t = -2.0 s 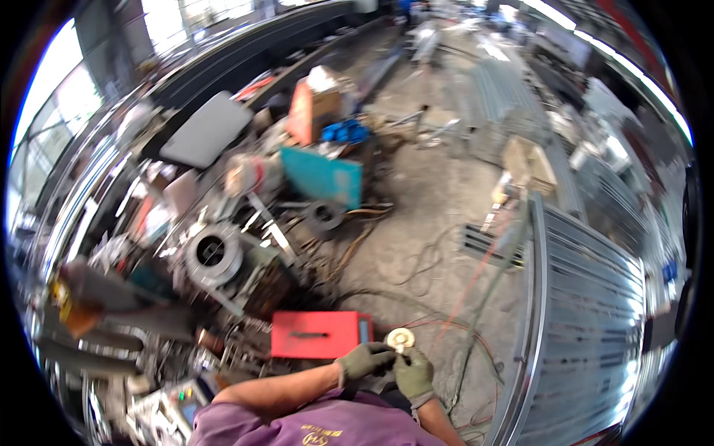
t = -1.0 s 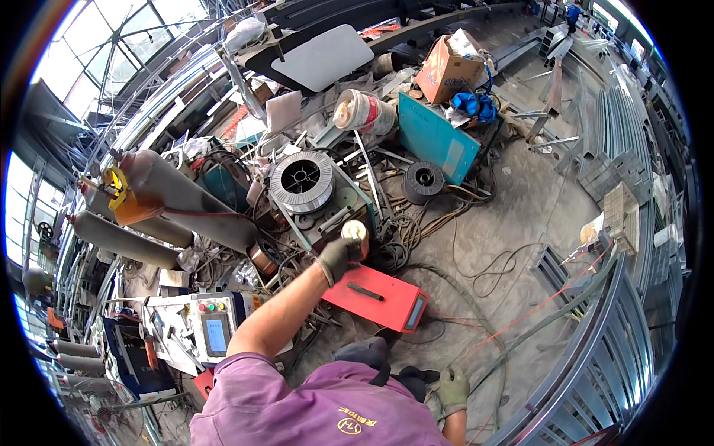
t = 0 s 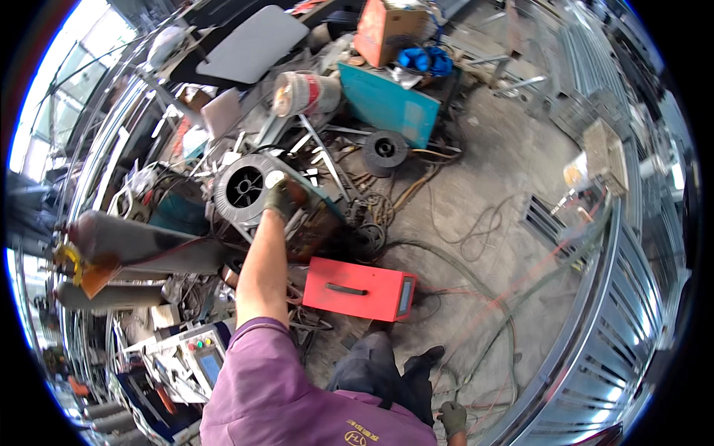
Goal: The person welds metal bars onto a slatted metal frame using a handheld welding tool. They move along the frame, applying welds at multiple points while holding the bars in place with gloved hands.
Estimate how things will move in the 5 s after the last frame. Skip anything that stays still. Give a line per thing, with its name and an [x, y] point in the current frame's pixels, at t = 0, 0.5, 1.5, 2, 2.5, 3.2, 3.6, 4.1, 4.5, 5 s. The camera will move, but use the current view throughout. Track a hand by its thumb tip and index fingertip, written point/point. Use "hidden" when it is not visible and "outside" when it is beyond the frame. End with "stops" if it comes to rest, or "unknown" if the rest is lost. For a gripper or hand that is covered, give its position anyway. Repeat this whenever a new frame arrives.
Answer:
silver handheld laser welding gun: [578, 190] [578, 190] [578, 190] [578, 190] [578, 190] [578, 190] [578, 190] [578, 190] [583, 173] [588, 153]
left hand: [258, 177]/[263, 179] [284, 254]/[282, 240] [406, 303]/[405, 293] [385, 311]/[381, 306] [480, 237]/[474, 237] [470, 218]/[458, 221] [518, 154]/[511, 152] [570, 160]/[555, 158] [553, 167]/[549, 172] [568, 158]/[564, 151]
right hand: [444, 394]/[441, 397] [441, 378]/[438, 379] [554, 348]/[551, 345] [554, 350]/[549, 351] [556, 365]/[543, 371] [554, 363]/[540, 370] [537, 369]/[525, 373] [568, 292]/[558, 296] [586, 264]/[574, 270] [583, 262]/[576, 267]

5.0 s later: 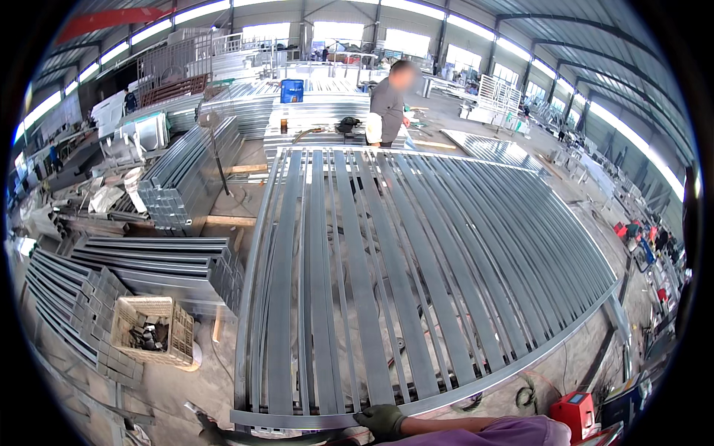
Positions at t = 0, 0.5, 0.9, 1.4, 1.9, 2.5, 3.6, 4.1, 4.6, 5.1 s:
silver handheld laser welding gun: [201, 416] [218, 351] [386, 312] [383, 321] [385, 333] [394, 336] [414, 330] [371, 345] [300, 348] [275, 380]
left hand: [214, 418]/[205, 418] [278, 438]/[240, 429] [361, 432]/[335, 401] [387, 423]/[380, 417] [386, 431]/[371, 418] [387, 432]/[375, 423] [447, 413]/[447, 384] outside/[447, 437] [215, 407]/[215, 417] [220, 410]/[234, 413]
right hand: [357, 423]/[362, 420] [308, 384]/[305, 395] [350, 345]/[337, 349] [357, 365]/[354, 359] [360, 358]/[357, 340] [370, 355]/[365, 343] [389, 351]/[384, 337] [383, 353]/[377, 359] [320, 345]/[323, 349] [306, 391]/[301, 389]

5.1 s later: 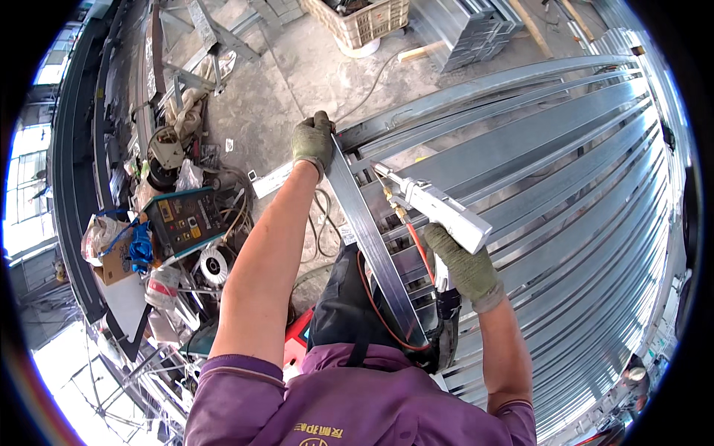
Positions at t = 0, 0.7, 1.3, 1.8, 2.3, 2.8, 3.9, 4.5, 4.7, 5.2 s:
silver handheld laser welding gun: [444, 213] [426, 206] [423, 207] [423, 208] [425, 210] [427, 213] [437, 229] [431, 235] stops
right hand: [428, 237]/[426, 223] [416, 228]/[411, 216] [410, 226]/[405, 220] [409, 229]/[405, 220] [409, 235]/[406, 219] [411, 235]/[408, 220] [422, 249]/[416, 233] [414, 258]/[411, 236] stops

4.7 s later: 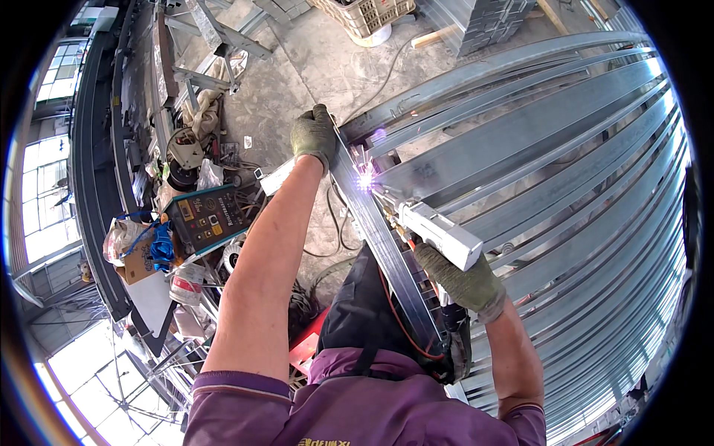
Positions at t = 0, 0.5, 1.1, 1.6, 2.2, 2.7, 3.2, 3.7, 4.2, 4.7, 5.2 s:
silver handheld laser welding gun: [440, 233] [440, 236] [440, 240] [441, 245] [444, 249] [445, 253] [447, 257] [448, 261] [449, 265] [450, 271] [451, 276]
right hand: [420, 260]/[419, 234] [420, 262]/[421, 236] [422, 266]/[421, 238] [422, 267]/[421, 240] [424, 274]/[423, 248] [426, 277]/[425, 252] unknown

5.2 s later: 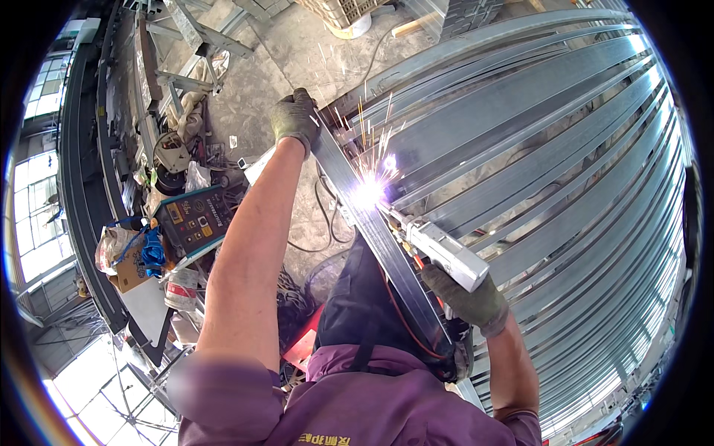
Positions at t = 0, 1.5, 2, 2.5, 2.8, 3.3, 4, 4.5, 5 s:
silver handheld laser welding gun: [445, 253] [450, 227] [447, 223] [445, 224] [444, 225] [447, 228] [451, 233] [461, 245] [462, 258]
left hand: [302, 91]/[313, 106] [301, 111]/[300, 124] stops
right hand: [428, 278]/[427, 253] [434, 257]/[430, 230] [433, 249]/[421, 231] [428, 248]/[420, 230] [428, 247]/[418, 229] [432, 252]/[423, 232] [435, 261]/[429, 239] [445, 265]/[439, 250] [448, 283]/[442, 266]

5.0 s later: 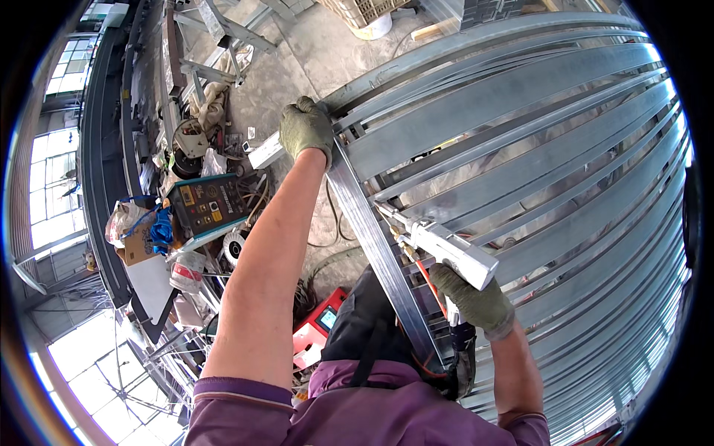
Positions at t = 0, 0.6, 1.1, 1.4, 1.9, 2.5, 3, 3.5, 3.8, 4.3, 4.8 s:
silver handheld laser welding gun: [452, 253] [450, 248] [449, 249] [449, 251] [449, 254] [452, 259] [463, 272] [456, 279] stops
right hand: [434, 277]/[430, 260] [433, 275]/[429, 254] [430, 272]/[427, 248] [430, 277]/[428, 246] [431, 277]/[428, 254] [434, 281]/[431, 259] [443, 293]/[441, 279] [439, 302]/[437, 281] stops

